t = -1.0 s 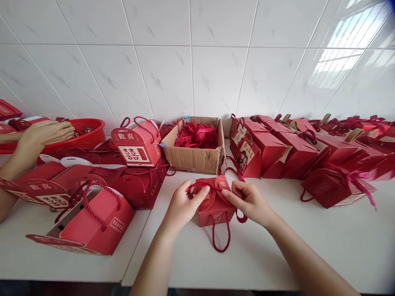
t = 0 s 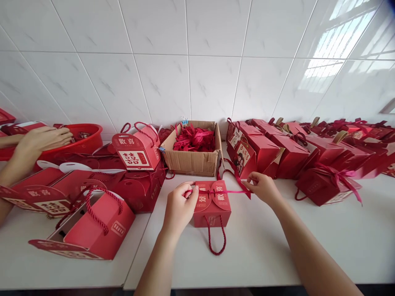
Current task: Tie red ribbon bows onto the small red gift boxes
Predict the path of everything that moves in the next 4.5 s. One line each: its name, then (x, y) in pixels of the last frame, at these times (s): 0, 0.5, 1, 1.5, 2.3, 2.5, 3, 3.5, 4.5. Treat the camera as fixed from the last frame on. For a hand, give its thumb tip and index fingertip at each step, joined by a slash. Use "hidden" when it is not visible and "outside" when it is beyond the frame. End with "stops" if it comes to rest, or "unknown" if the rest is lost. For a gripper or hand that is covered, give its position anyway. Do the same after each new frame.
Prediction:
red satin ribbon: (213, 192) (214, 192) (220, 198) (221, 202) (223, 208) (223, 205) (222, 200) (221, 197) (213, 196)
left hand: (197, 188)/(186, 200) (188, 185)/(186, 188) (185, 133)/(194, 137) (207, 126)/(202, 125) (222, 131)/(214, 133) (211, 134)/(211, 125) (212, 126)/(194, 107) (209, 192)/(201, 176) (206, 194)/(196, 206)
right hand: (241, 181)/(250, 185) (247, 173)/(255, 177) (268, 164)/(268, 147) (256, 124)/(249, 130) (246, 126)/(258, 123) (252, 112)/(252, 118) (249, 111)/(249, 114) (248, 159)/(252, 155) (207, 221)/(203, 188)

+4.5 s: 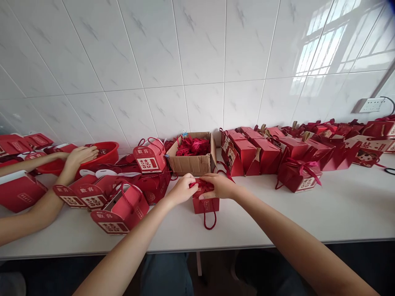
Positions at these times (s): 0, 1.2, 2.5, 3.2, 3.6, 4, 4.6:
small red gift box with rope handles: (206, 197) (207, 196) (215, 195) stops
red satin ribbon: (204, 184) (207, 185) (215, 185) (214, 184) (219, 173) stops
left hand: (199, 184)/(192, 192) (200, 183)/(197, 192) (205, 185)/(205, 191) (185, 192)/(181, 189) (219, 177)/(217, 171) (215, 173)/(215, 177) (215, 177)/(218, 178)
right hand: (200, 201)/(197, 181) (214, 186)/(214, 188) (222, 183)/(235, 190) (228, 174)/(224, 175) (225, 177)/(217, 174) (223, 175)/(218, 174) (218, 176)/(215, 175)

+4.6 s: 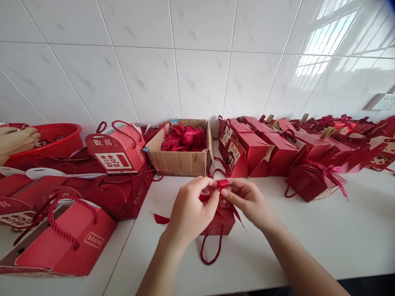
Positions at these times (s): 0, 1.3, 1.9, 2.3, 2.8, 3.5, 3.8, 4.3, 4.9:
small red gift box with rope handles: (217, 218) (217, 218) (217, 218) (217, 218) (213, 218) (210, 214) (216, 217) (213, 222) (210, 221)
red satin ribbon: (222, 186) (217, 193) (216, 194) (216, 196) (216, 199) (225, 212) (222, 202) (224, 194) (214, 198)
left hand: (217, 191)/(221, 192) (218, 186)/(215, 188) (204, 190)/(198, 189) (204, 194)/(197, 204) (201, 200)/(185, 216) (232, 217)/(235, 230) (229, 205)/(232, 212) (213, 188)/(209, 174) (208, 200)/(207, 206)
right hand: (222, 192)/(216, 186) (218, 198)/(216, 198) (218, 196)/(214, 200) (216, 197)/(216, 206) (216, 199)/(217, 207) (214, 209)/(209, 218) (219, 208)/(226, 221) (213, 203)/(217, 216) (212, 204)/(213, 212)

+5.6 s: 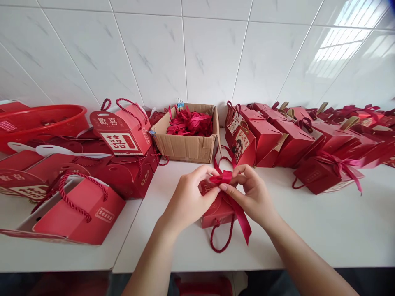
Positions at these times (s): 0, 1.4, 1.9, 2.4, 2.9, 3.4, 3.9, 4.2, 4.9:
small red gift box with rope handles: (218, 206) (218, 206) (219, 204) (217, 205) (221, 209) (224, 210) (225, 216) (224, 214) (218, 217)
red satin ribbon: (223, 181) (223, 184) (223, 184) (223, 183) (228, 187) (227, 191) (223, 194) (224, 194) (220, 204)
left hand: (219, 186)/(222, 179) (217, 184)/(222, 179) (216, 186)/(220, 184) (218, 189)/(224, 186) (220, 191)/(225, 191) (219, 189)/(225, 185) (216, 190)/(224, 174) (217, 185)/(223, 172) (218, 190)/(221, 192)
right hand: (222, 185)/(230, 180) (223, 184)/(221, 191) (223, 181)/(223, 196) (225, 183)/(225, 202) (240, 189)/(236, 191) (251, 204)/(247, 207) (227, 190)/(223, 190) (233, 189)/(222, 194) (236, 193)/(221, 208)

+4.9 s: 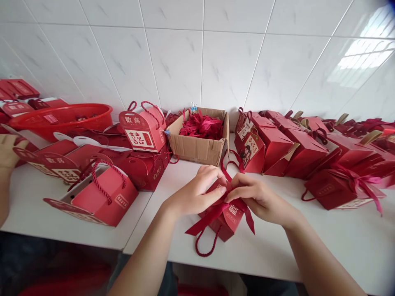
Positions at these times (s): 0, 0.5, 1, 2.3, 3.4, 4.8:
small red gift box with rope handles: (222, 214) (222, 213) (224, 211) (229, 210) (233, 210) (218, 218)
red satin ribbon: (225, 202) (225, 202) (228, 197) (235, 197) (236, 195) (219, 201)
left hand: (224, 189)/(226, 191) (224, 191)/(224, 198) (228, 184)/(225, 197) (236, 196)/(215, 193) (231, 192)/(214, 195) (215, 191)/(216, 194)
right hand: (240, 195)/(226, 206) (239, 194)/(227, 207) (239, 192)/(229, 201) (242, 188)/(243, 187) (246, 181)/(250, 179) (224, 200)/(220, 198)

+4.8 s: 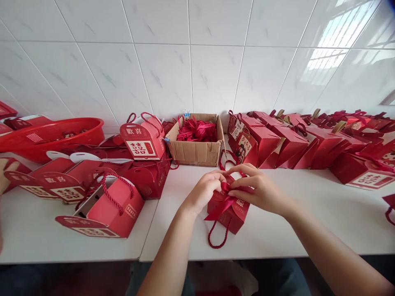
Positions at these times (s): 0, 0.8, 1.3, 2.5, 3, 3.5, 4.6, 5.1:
small red gift box with rope handles: (228, 209) (234, 203) (236, 201) (235, 202) (235, 206) (233, 202) (229, 205) (229, 205)
red satin ribbon: (226, 196) (229, 191) (238, 185) (240, 188) (237, 191) (238, 187) (229, 193) (230, 194)
left hand: (221, 187)/(223, 189) (231, 177)/(222, 187) (236, 184)/(220, 186) (237, 186)/(222, 193) (236, 191)/(220, 193) (234, 178)/(222, 189) (231, 182)/(217, 188) (230, 181)/(214, 187)
right hand: (230, 193)/(226, 193) (234, 194)/(236, 198) (242, 180)/(238, 177) (243, 177)/(244, 181) (242, 176)/(244, 180) (249, 170)/(243, 165) (231, 190)/(231, 193) (232, 190)/(234, 194)

